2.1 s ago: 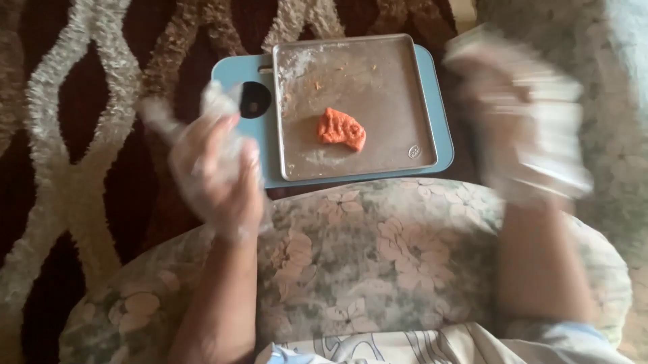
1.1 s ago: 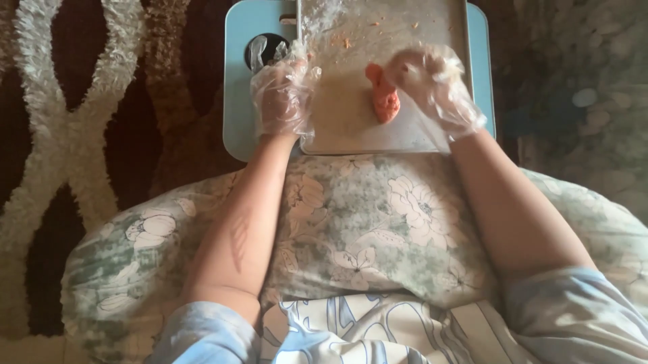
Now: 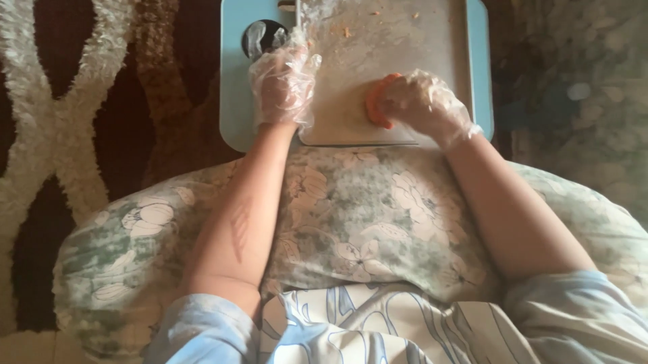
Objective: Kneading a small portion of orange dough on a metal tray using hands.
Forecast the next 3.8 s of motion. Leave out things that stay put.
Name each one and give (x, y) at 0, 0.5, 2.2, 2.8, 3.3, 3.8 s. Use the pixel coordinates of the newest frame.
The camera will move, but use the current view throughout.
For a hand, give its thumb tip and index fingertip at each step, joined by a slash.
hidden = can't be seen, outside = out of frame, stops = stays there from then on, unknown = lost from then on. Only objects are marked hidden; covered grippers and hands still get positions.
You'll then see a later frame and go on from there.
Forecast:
orange dough: (381, 101) (386, 101) (392, 95) (387, 88) (391, 82) hidden
right hand: (377, 107)/(388, 123) (397, 100)/(385, 96) (424, 75)/(409, 56) (385, 75)/(381, 69) (387, 68)/(386, 65) (391, 60)/(396, 63)

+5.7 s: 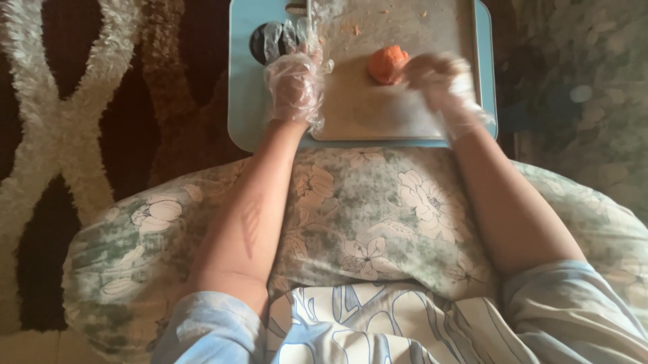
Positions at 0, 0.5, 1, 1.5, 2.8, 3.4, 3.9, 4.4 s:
orange dough: (388, 65) (370, 84) (374, 86) (399, 75) (399, 85) (391, 93) (384, 99) (388, 92)
left hand: (316, 71)/(319, 51) (315, 68)/(299, 57) (314, 67)/(311, 48) (319, 69)/(318, 52) (323, 70)/(320, 60) (321, 66)/(321, 49) (308, 69)/(308, 66) (304, 68)/(309, 67)
right hand: (413, 72)/(410, 81) (385, 85)/(375, 85) (377, 86)/(376, 62) (407, 57)/(402, 52) (452, 39)/(430, 55) (403, 83)/(381, 54) (387, 45)/(390, 11) (404, 11)/outside

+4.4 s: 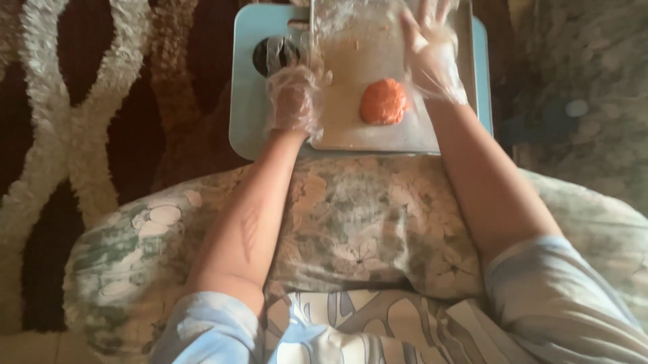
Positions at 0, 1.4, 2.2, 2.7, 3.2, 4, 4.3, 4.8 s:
orange dough: (384, 102) (375, 105) (369, 105) (373, 100) (385, 98) (388, 96) stops
left hand: (305, 79)/(309, 78) (304, 73)/(304, 64) (303, 77)/(298, 70) (326, 74)/(322, 74) (319, 69)/(327, 67) (381, 102)/(383, 73) (373, 97)/(370, 73) (388, 108)/(378, 78)
right hand: (398, 26)/outside (370, 45)/(402, 3) (354, 76)/(358, 22) (374, 119)/(373, 74) (428, 88)/(424, 56) (390, 127)/(392, 81) (386, 129)/(392, 80) (383, 136)/(391, 80)

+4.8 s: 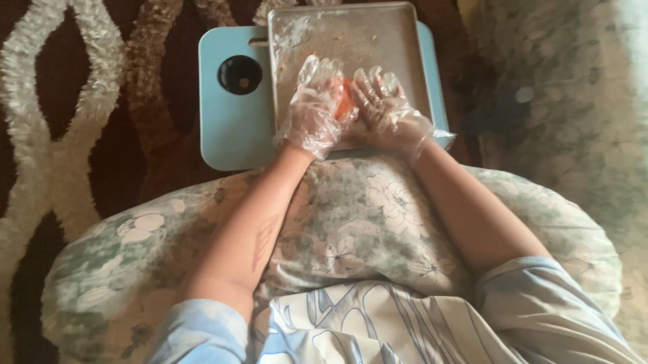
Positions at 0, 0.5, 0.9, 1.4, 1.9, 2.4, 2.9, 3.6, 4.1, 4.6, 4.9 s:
left hand: (352, 114)/(339, 87) (342, 113)/(332, 87) (334, 111)/(318, 102) (329, 112)/(319, 108) (332, 118)/(328, 113) (331, 113)/(321, 112) (332, 111)/(319, 110) (328, 112)/(321, 109) (328, 113)/(323, 111) (328, 111)/(322, 103) (312, 103)/(303, 95)

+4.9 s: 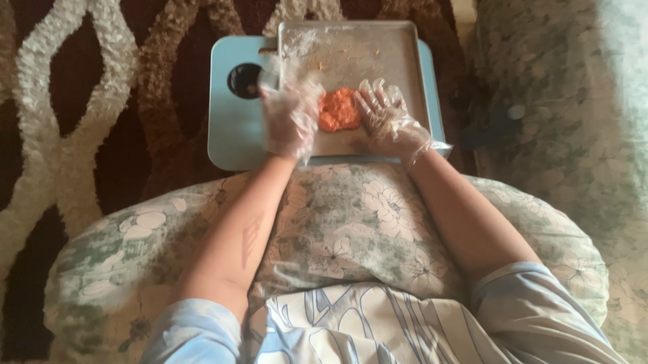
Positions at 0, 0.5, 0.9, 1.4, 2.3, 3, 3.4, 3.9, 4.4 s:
left hand: (314, 111)/(305, 103) (292, 93)/(301, 83) (295, 96)/(304, 86) (293, 95)/(304, 85) (296, 96)/(303, 82) (305, 99)/(304, 83) (300, 97)/(303, 81) (299, 99)/(308, 93) (297, 99)/(305, 86)
right hand: (349, 146)/(354, 97) (339, 138)/(334, 92) (339, 138)/(329, 98) (337, 129)/(339, 84) (335, 144)/(331, 109) (320, 146)/(315, 119) (321, 126)/(321, 104) (330, 115)/(337, 99) (327, 134)/(334, 100)

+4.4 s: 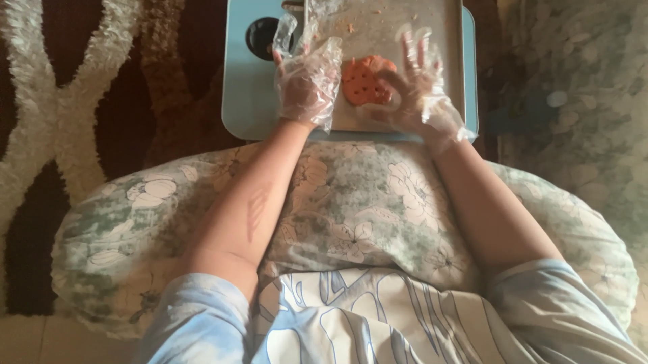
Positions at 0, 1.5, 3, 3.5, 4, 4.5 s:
left hand: (322, 64)/(332, 50) (323, 58)/(333, 47) (372, 61)/(370, 39) (358, 68)/(352, 24) (361, 69)/(357, 28) (365, 70)/(362, 39)
right hand: (358, 109)/(368, 70) (355, 113)/(365, 94) (385, 70)/(385, 60) (367, 92)/(369, 53) (370, 97)/(374, 72) (370, 92)/(368, 66)

